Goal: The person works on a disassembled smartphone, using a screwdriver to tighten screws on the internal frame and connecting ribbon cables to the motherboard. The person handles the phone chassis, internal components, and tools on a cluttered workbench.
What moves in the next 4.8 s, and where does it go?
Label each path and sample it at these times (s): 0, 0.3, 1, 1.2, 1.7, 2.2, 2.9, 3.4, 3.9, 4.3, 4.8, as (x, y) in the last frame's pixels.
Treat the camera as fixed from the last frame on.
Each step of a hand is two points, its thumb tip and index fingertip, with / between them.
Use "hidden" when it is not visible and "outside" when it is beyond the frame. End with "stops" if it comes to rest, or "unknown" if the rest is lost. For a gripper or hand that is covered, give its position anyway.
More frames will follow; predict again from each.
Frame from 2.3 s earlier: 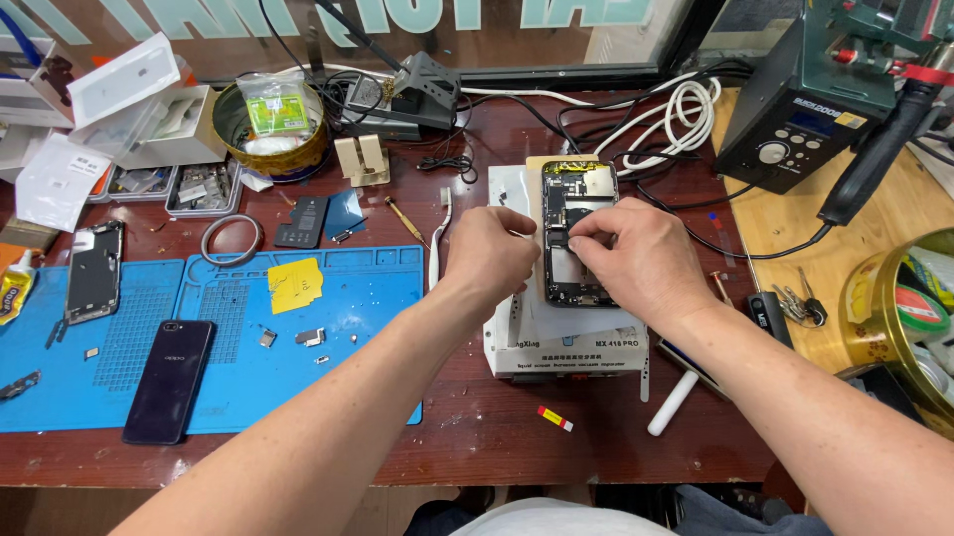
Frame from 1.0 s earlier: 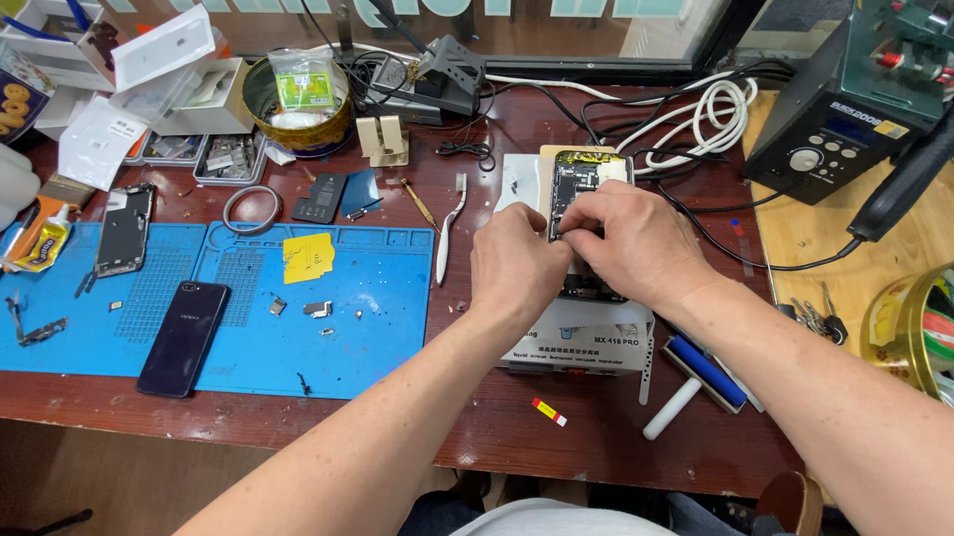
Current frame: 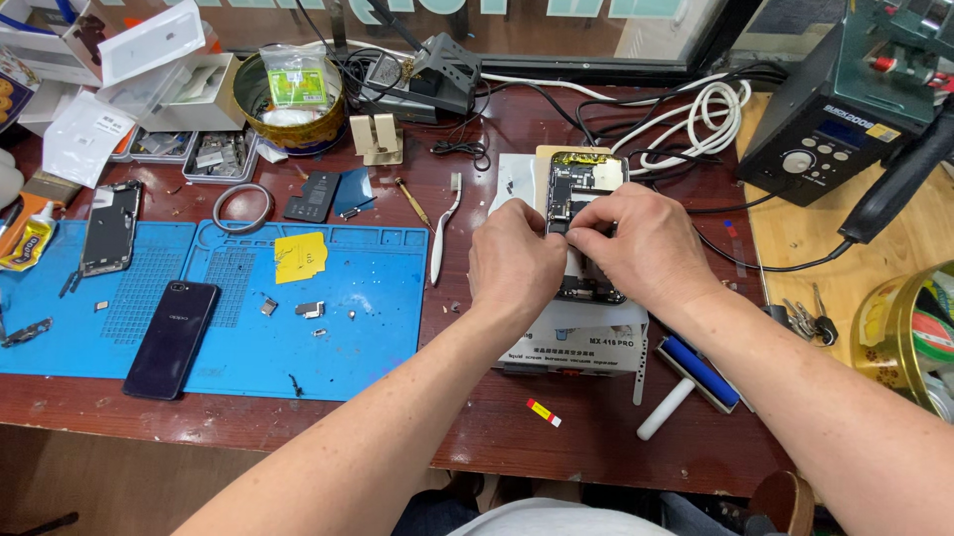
small silver metal phone component: (268, 307) (268, 307) (268, 307) (268, 307) (261, 305) (260, 307) (225, 298) (227, 305) (338, 247) (546, 223) (569, 217)
left hand: (555, 240)/(539, 230) (546, 242)/(540, 232) (537, 234)/(518, 227) (423, 267)/(422, 269) (265, 310)/(252, 306) (273, 312)/(264, 311) (231, 303)/(229, 300) (229, 310)/(228, 300) (336, 251)/(338, 237) (543, 220)/(536, 205) (524, 208)/(524, 195)
right hand: (577, 237)/(579, 229) (576, 237)/(584, 227) (589, 220)/(589, 203) (564, 209)/(556, 189) (405, 261)/(403, 241) (384, 274)/(384, 260) (408, 274)/(406, 261) (402, 286)/(399, 276) (539, 220)/(536, 206) (578, 209)/(568, 193) (573, 210)/(575, 199)

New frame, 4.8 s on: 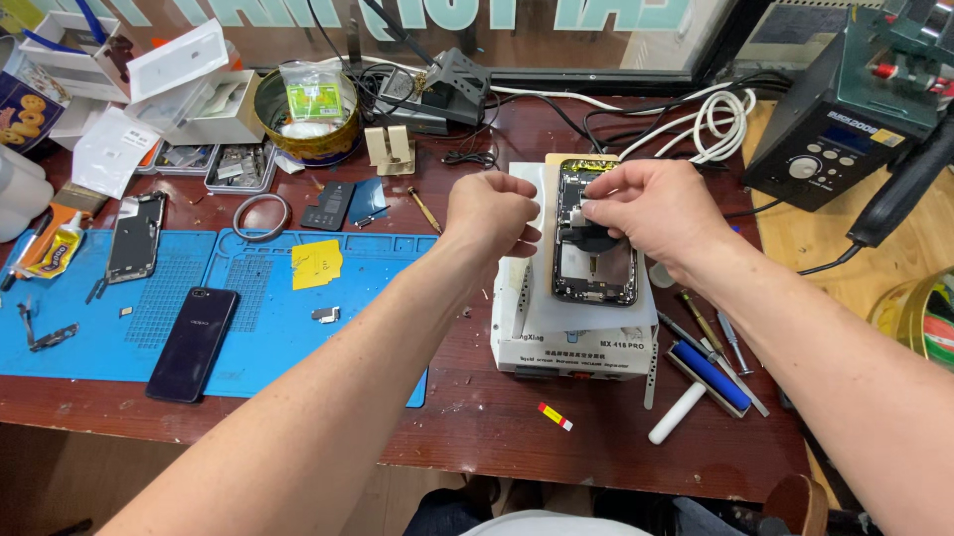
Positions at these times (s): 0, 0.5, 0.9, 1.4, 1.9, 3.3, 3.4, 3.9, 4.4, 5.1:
left hand: (534, 210)/(534, 197) (542, 226)/(541, 219) (542, 231)/(545, 224) (560, 229)/(546, 224) (555, 231)/(562, 215) (560, 222)/(548, 215) (560, 223)/(547, 216) (558, 226)/(546, 216) (553, 232)/(538, 198) (556, 232)/(538, 196)
right hand: (582, 211)/(584, 200) (575, 218)/(582, 206) (572, 219)/(579, 205) (579, 220)/(581, 209) (579, 220)/(585, 211) (596, 219)/(593, 207) (594, 217)/(591, 207) (579, 237)/(588, 225) (589, 225)/(580, 207) (587, 224)/(589, 211)

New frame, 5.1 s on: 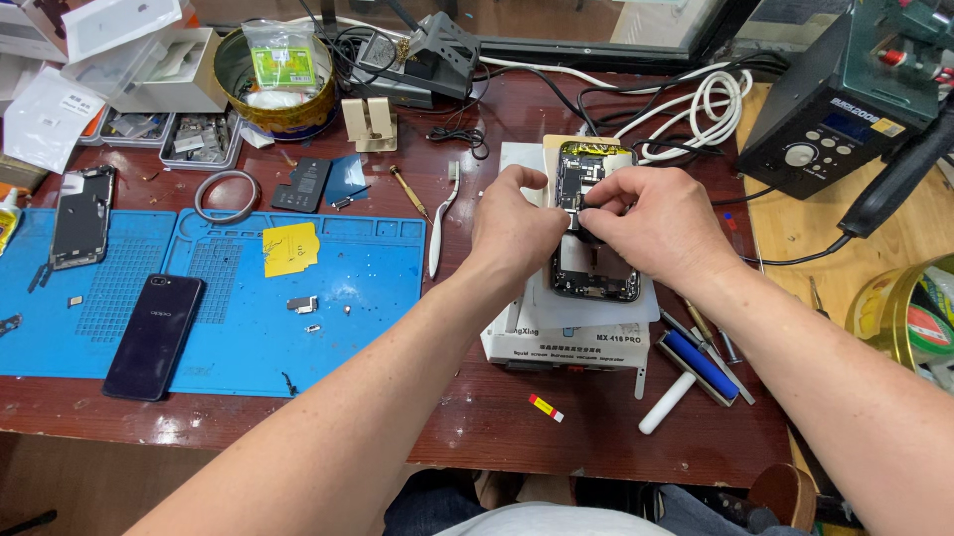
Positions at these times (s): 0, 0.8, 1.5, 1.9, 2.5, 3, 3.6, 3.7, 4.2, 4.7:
left hand: (560, 224)/(540, 184) (563, 227)/(539, 180) (559, 225)/(542, 175) (565, 232)/(564, 180) (570, 231)/(574, 218) (565, 223)/(546, 176) (565, 217)/(546, 168) stops
right hand: (592, 217)/(593, 202) (595, 203)/(586, 188) (596, 203)/(586, 180) (593, 206)/(576, 179) (600, 211)/(572, 170) (585, 205)/(587, 193) (579, 201)/(588, 195) (582, 200)/(597, 197) (575, 205)/(589, 195) (574, 206)/(589, 194)

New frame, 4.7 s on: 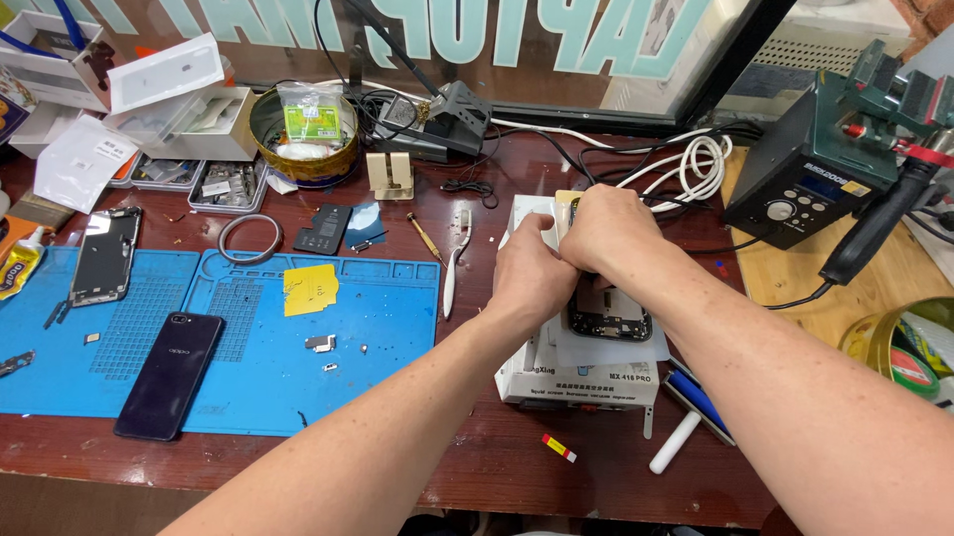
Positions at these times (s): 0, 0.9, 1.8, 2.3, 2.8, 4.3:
left hand: (578, 263)/(546, 218) (577, 269)/(548, 222) (567, 264)/(551, 219) (569, 267)/(559, 228) (571, 263)/(582, 249) (564, 274)/(561, 247)
right hand: (578, 251)/(591, 240) (589, 254)/(592, 247) (623, 250)/(614, 242) (612, 263)/(600, 246) (606, 267)/(601, 254) (595, 273)/(605, 257)

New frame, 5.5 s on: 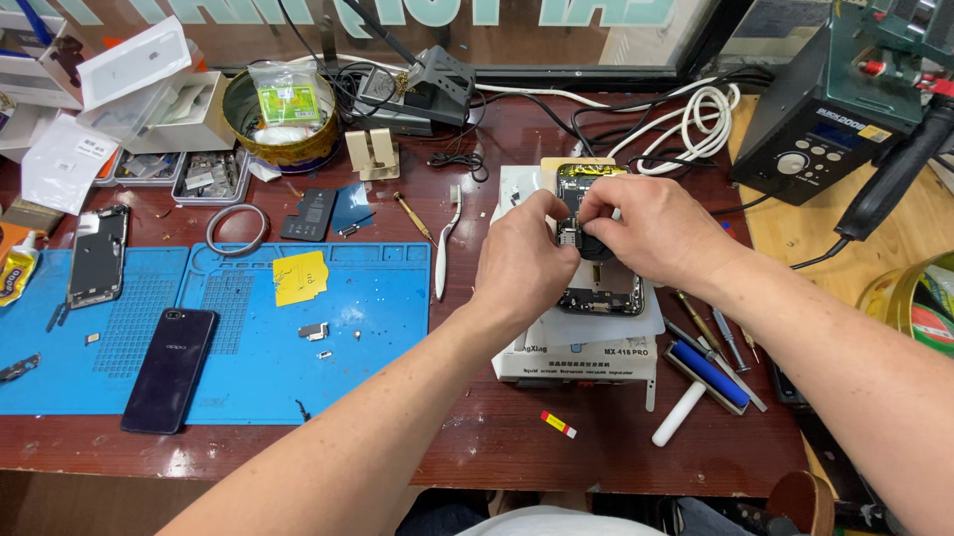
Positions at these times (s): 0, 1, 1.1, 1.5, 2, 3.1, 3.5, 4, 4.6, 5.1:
left hand: (561, 253)/(559, 217) (566, 236)/(548, 235) (567, 237)/(546, 238) (559, 234)/(546, 233) (562, 234)/(561, 211) (568, 238)/(572, 228) (567, 240)/(566, 234) (555, 214)/(545, 214) (569, 219)/(550, 222) (570, 221)/(548, 220)

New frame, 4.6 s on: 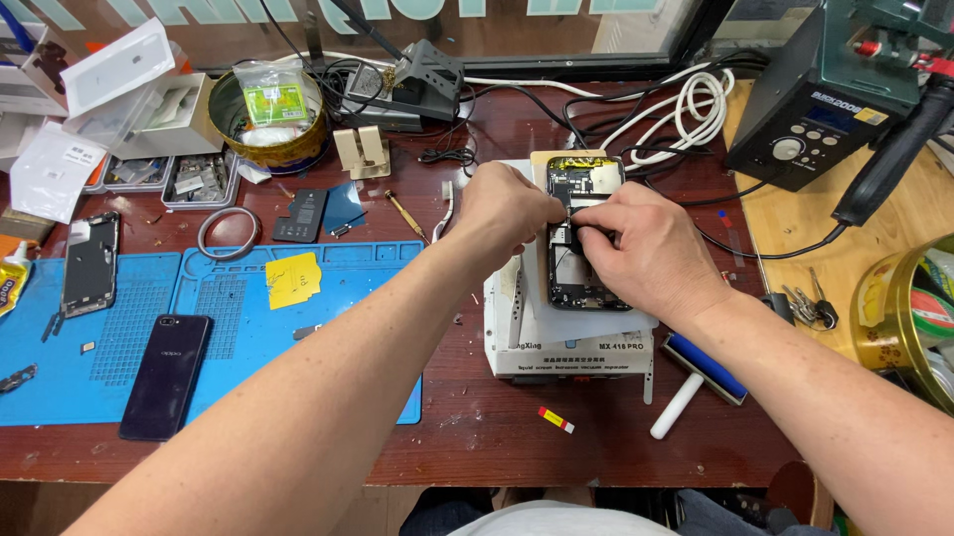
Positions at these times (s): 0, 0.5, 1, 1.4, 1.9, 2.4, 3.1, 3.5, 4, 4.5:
left hand: (562, 214)/(542, 218) (562, 216)/(540, 215) (559, 216)/(540, 223) (559, 217)/(539, 222) (563, 214)/(542, 221) (559, 215)/(540, 221) (563, 214)/(543, 214) (565, 216)/(541, 214) (546, 214)/(550, 208) (544, 224)/(538, 197)
right hand: (586, 233)/(578, 219) (586, 234)/(575, 220) (587, 235)/(574, 219) (587, 237)/(576, 221) (587, 236)/(577, 219) (587, 238)/(577, 221) (591, 238)/(578, 221) (588, 239)/(579, 220) (588, 219)/(583, 191) (587, 220)/(580, 196)

